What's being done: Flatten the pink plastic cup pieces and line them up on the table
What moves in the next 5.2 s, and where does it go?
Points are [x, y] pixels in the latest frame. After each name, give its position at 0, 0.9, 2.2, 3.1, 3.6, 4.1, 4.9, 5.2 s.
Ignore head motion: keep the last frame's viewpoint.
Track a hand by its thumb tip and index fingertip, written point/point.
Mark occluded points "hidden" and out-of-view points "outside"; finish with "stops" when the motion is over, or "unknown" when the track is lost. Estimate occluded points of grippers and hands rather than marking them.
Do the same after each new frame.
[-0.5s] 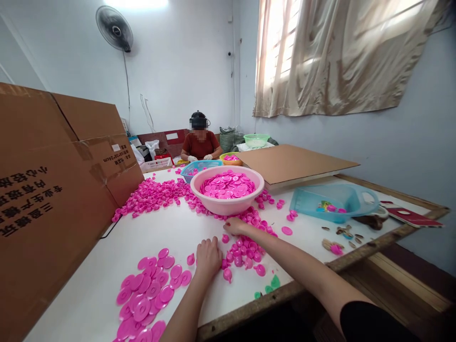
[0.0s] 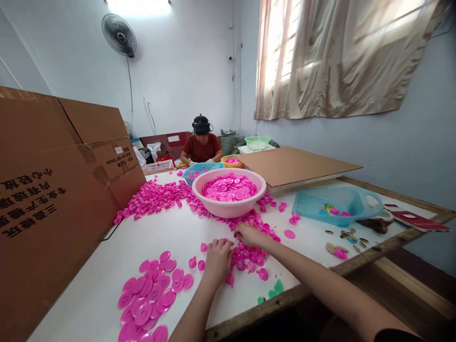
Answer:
left hand: [230, 250]/[234, 244] [231, 263]/[231, 256] [212, 247]/[212, 249] [227, 260]/[222, 244] [231, 256]/[230, 243] [241, 235]/[244, 225] [239, 237]/[240, 230] [230, 242]/[233, 234]
right hand: [240, 237]/[235, 237] [242, 256]/[234, 255] [249, 243]/[243, 244] [247, 267]/[240, 254] [245, 243]/[242, 240] [250, 254]/[246, 247] [245, 231]/[245, 229] [247, 242]/[244, 238]

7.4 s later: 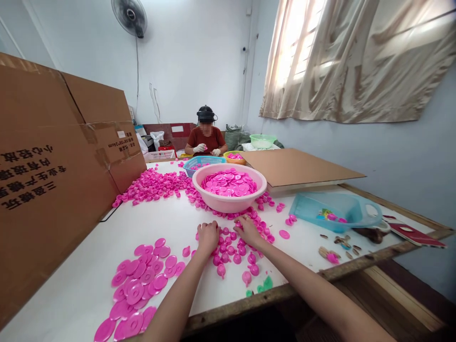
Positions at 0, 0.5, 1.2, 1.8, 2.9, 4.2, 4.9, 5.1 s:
pink plastic cup piece: [186, 252] hidden hidden [181, 278] [187, 282] hidden hidden hidden
pink plastic cup piece: hidden hidden [185, 252] [185, 252] [185, 252] [185, 252] [184, 268] [178, 274]
left hand: [219, 226]/[218, 228] [201, 247]/[199, 235] [174, 255]/[179, 250] [183, 285]/[179, 268] [182, 261]/[183, 268] unknown
right hand: [236, 226]/[234, 221] [229, 241]/[226, 228] [183, 285]/[183, 282] [182, 275]/[180, 272] [184, 282]/[185, 279] [186, 274]/[172, 254] [194, 270]/[192, 261] [183, 267]/[186, 262]

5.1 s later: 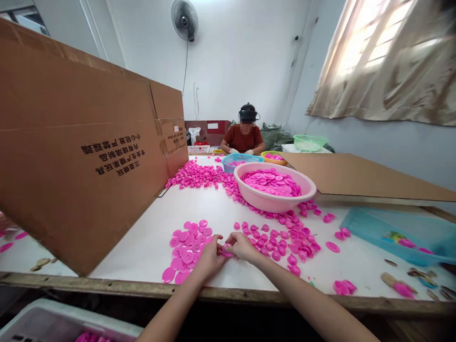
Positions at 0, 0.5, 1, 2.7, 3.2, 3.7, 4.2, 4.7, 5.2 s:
pink plastic disc: hidden hidden hidden [216, 241] [226, 239] [235, 238] [232, 245] hidden hidden
left hand: [228, 255]/[224, 240] [230, 262]/[225, 240] [225, 234]/[225, 234] [185, 270]/[184, 257] [244, 245]/[240, 241] [236, 243]/[232, 239] [231, 234]/[231, 228] [232, 230]/[235, 225] [218, 237]/[218, 241]
right hand: [225, 248]/[227, 244] [222, 251]/[225, 247] [227, 255]/[227, 252] [221, 251]/[215, 241] [243, 263]/[238, 262] [238, 235]/[236, 237] [234, 240]/[233, 242] unknown

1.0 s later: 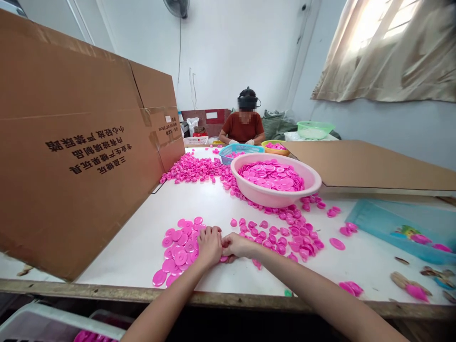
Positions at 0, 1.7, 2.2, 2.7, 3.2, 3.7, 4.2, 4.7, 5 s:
pink plastic disc: hidden [211, 241] [221, 239] [231, 237] [228, 245] hidden hidden hidden hidden
left hand: [220, 233]/[221, 233] [173, 278]/[173, 262] [241, 245]/[236, 240] [232, 243]/[228, 238] [227, 233]/[227, 226] [228, 229]/[232, 223] [210, 240]/[212, 243] [136, 293]/[134, 287] [235, 233]/[239, 228]
right hand: [222, 257]/[222, 254] [216, 252]/[209, 241] [238, 266]/[233, 264] [234, 234]/[232, 236] [230, 239]/[229, 241] unknown

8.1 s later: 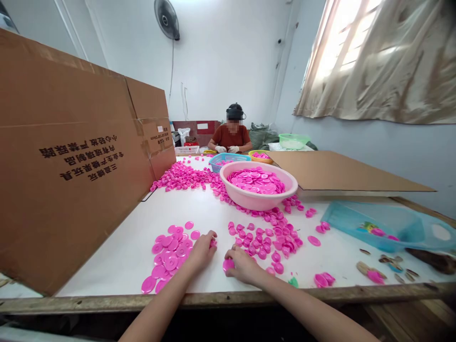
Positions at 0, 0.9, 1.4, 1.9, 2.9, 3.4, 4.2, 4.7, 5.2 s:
pink plastic disc: [228, 265] [215, 249] hidden hidden hidden hidden hidden hidden hidden
pink plastic disc: hidden hidden hidden [195, 236] [220, 233] [216, 252] [216, 253] hidden hidden
pink plastic disc: hidden hidden hidden hidden hidden hidden hidden [201, 257] [228, 268]
pink plastic cup piece: [231, 225] [231, 225] [231, 225] [231, 225] [231, 225] [231, 225] [231, 225] [231, 225] [226, 235]
left hand: [215, 245]/[218, 235] [209, 225]/[211, 219] [216, 225]/[216, 226] [114, 292]/[108, 293] [224, 238]/[218, 223] [213, 226]/[211, 223] [216, 227]/[215, 237] [138, 278]/[137, 276] [226, 238]/[229, 232]
right hand: [228, 271]/[226, 259] [212, 242]/[215, 241] [216, 244]/[217, 243] [206, 242]/[195, 233] [222, 230]/[220, 229] [217, 244]/[218, 244] [214, 250]/[215, 252] [203, 261]/[197, 257] [228, 268]/[227, 261]

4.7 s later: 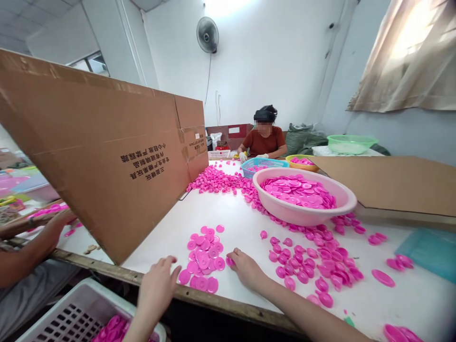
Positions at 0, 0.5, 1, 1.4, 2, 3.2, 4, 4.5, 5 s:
pink plastic disc: [231, 261] [259, 279] [245, 255] [246, 260] [244, 268] hidden hidden hidden hidden
pink plastic cup piece: [264, 235] [257, 244] [242, 256] [247, 262] [245, 269] hidden hidden hidden hidden
pink plastic disc: hidden hidden hidden hidden hidden [256, 254] [256, 254] [252, 257] [255, 267]
pink plastic cup piece: hidden hidden hidden hidden hidden [251, 257] [251, 254] [252, 260] [255, 269]
left hand: [177, 267]/[176, 265] [257, 247]/[260, 242] [250, 261]/[244, 242] [243, 235]/[242, 232] [244, 240]/[241, 247] [255, 260]/[251, 247] [255, 260]/[253, 254] [253, 247]/[250, 242] [249, 240]/[249, 238]
right hand: [232, 266]/[226, 261] [260, 280]/[259, 272] [244, 253]/[245, 251] [247, 256]/[247, 255] [241, 259]/[245, 264] [260, 248]/[256, 248] [256, 251]/[254, 250] [250, 253]/[253, 253] [253, 261]/[257, 262]

